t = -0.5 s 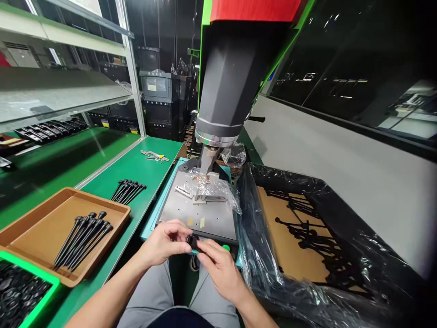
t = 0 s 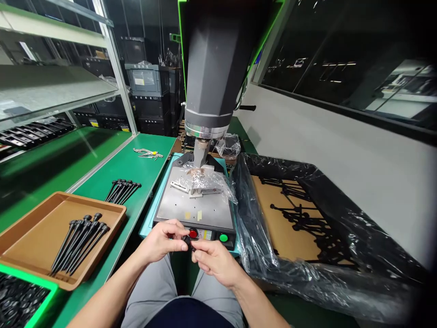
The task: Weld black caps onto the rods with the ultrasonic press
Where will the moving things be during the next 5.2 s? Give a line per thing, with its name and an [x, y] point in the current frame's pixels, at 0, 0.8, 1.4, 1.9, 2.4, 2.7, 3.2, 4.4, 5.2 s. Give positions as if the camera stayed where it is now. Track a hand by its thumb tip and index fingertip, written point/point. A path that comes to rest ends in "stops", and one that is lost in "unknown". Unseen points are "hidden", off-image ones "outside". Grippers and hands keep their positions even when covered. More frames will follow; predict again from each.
clear plastic film: [209, 182] [209, 182] [207, 181] [206, 178] [201, 174] [203, 174] [208, 179] stops
black plastic rod: [199, 252] [207, 244] [201, 192] [198, 179] stops
small black cap: [186, 240] [198, 222] hidden hidden hidden hidden hidden hidden hidden
left hand: [188, 246]/[191, 235] [198, 232]/[201, 217] [186, 177]/[182, 177] [187, 168]/[183, 169] [184, 168]/[182, 169] [186, 169]/[182, 171] [188, 184]/[184, 188] [193, 163]/[188, 170] [192, 167]/[191, 174]
right hand: [193, 252]/[189, 255] [201, 221]/[195, 223] [201, 187]/[200, 184] [198, 173]/[197, 170] [199, 169]/[197, 168] [199, 169]/[197, 168] [228, 167]/[226, 165] [216, 180]/[219, 182] [219, 189]/[220, 192]

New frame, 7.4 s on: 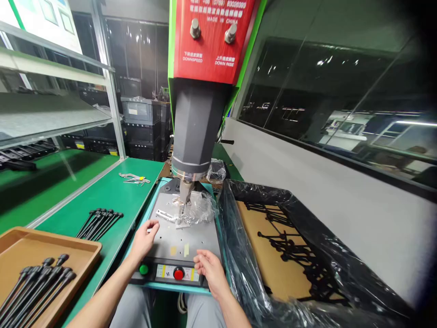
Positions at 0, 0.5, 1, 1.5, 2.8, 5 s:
black plastic rod: [184, 209] [184, 209] [182, 211] [188, 226] [78, 222] [79, 224]
left hand: [159, 223]/[159, 224] [173, 212]/[170, 216] [175, 201]/[172, 206] [173, 204]/[170, 209] [84, 224]/[79, 226] unknown
right hand: [198, 253]/[196, 252] [187, 232]/[189, 227] [187, 205]/[188, 197] [188, 214]/[189, 211] [183, 253]/[183, 248] unknown

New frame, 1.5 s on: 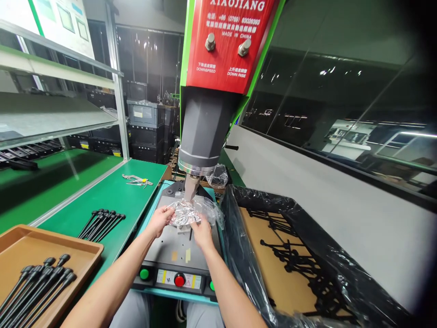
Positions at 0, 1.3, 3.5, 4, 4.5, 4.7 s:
black plastic rod: [191, 231] [82, 222] stops
black plastic rod: hidden hidden hidden hidden [238, 326] [183, 312]
small black cap: hidden hidden hidden hidden [145, 285] [164, 289]
left hand: [177, 208]/[174, 213] [87, 225]/[82, 227] unknown
right hand: [191, 219]/[192, 216] [186, 259]/[186, 254] unknown

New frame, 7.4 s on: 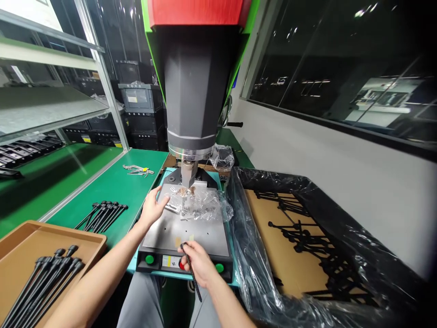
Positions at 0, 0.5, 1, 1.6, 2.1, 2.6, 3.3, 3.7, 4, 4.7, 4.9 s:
black plastic rod: [192, 272] [186, 236] [192, 208] [185, 205] stops
left hand: [169, 196]/[163, 186] [179, 190]/[174, 195] [180, 187]/[175, 192] [177, 181]/[173, 185] [178, 194]/[172, 198] [178, 195]/[175, 201] [177, 199]/[174, 204] unknown
right hand: [183, 242]/[183, 246] [182, 218]/[184, 215] [188, 197]/[190, 191] [187, 190]/[185, 191] [200, 195]/[204, 189] [222, 203]/[222, 202] [213, 227]/[217, 223] [217, 241]/[220, 237] [216, 264]/[214, 264] [214, 271]/[211, 275] [212, 275]/[210, 277]

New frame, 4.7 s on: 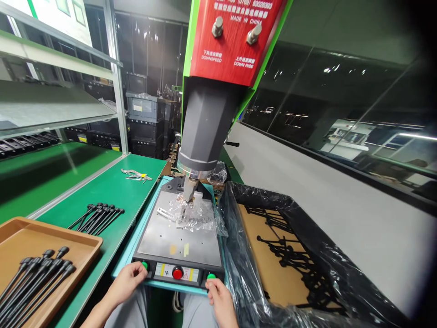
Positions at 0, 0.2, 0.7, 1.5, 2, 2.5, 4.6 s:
left hand: [149, 269]/[142, 279] [153, 272]/[146, 281] [159, 258]/[155, 266] [179, 205]/[175, 206] [179, 196]/[176, 198] [177, 198]/[173, 201] outside
right hand: [208, 279]/[205, 284] [207, 283]/[204, 286] [205, 284]/[201, 289] [179, 251]/[177, 243] [188, 204]/[190, 197] unknown

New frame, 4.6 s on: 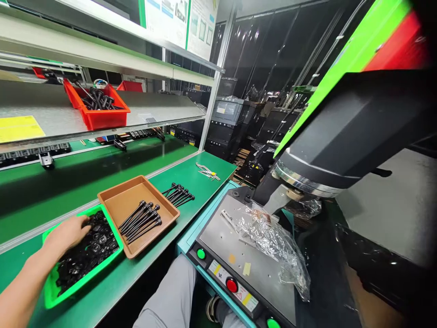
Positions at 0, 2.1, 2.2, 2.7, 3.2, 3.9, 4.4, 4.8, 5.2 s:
clear plastic film: [272, 242] [272, 242] [272, 242] [272, 242] [272, 242] [272, 242] [275, 240] [275, 237] [271, 229]
black plastic rod: hidden hidden [268, 321] [239, 298] [239, 295] [261, 290] [265, 265] [272, 240] [266, 226]
small black cap: hidden [201, 250] [215, 258] [229, 277] [231, 269] [258, 262] hidden hidden hidden
left hand: [91, 223]/[92, 222] [200, 254]/[204, 247] [213, 260]/[216, 251] [229, 283]/[231, 273] [230, 274]/[234, 267] [243, 231]/[239, 219] [257, 214]/[248, 217] [256, 214]/[248, 217] [257, 208]/[250, 210]

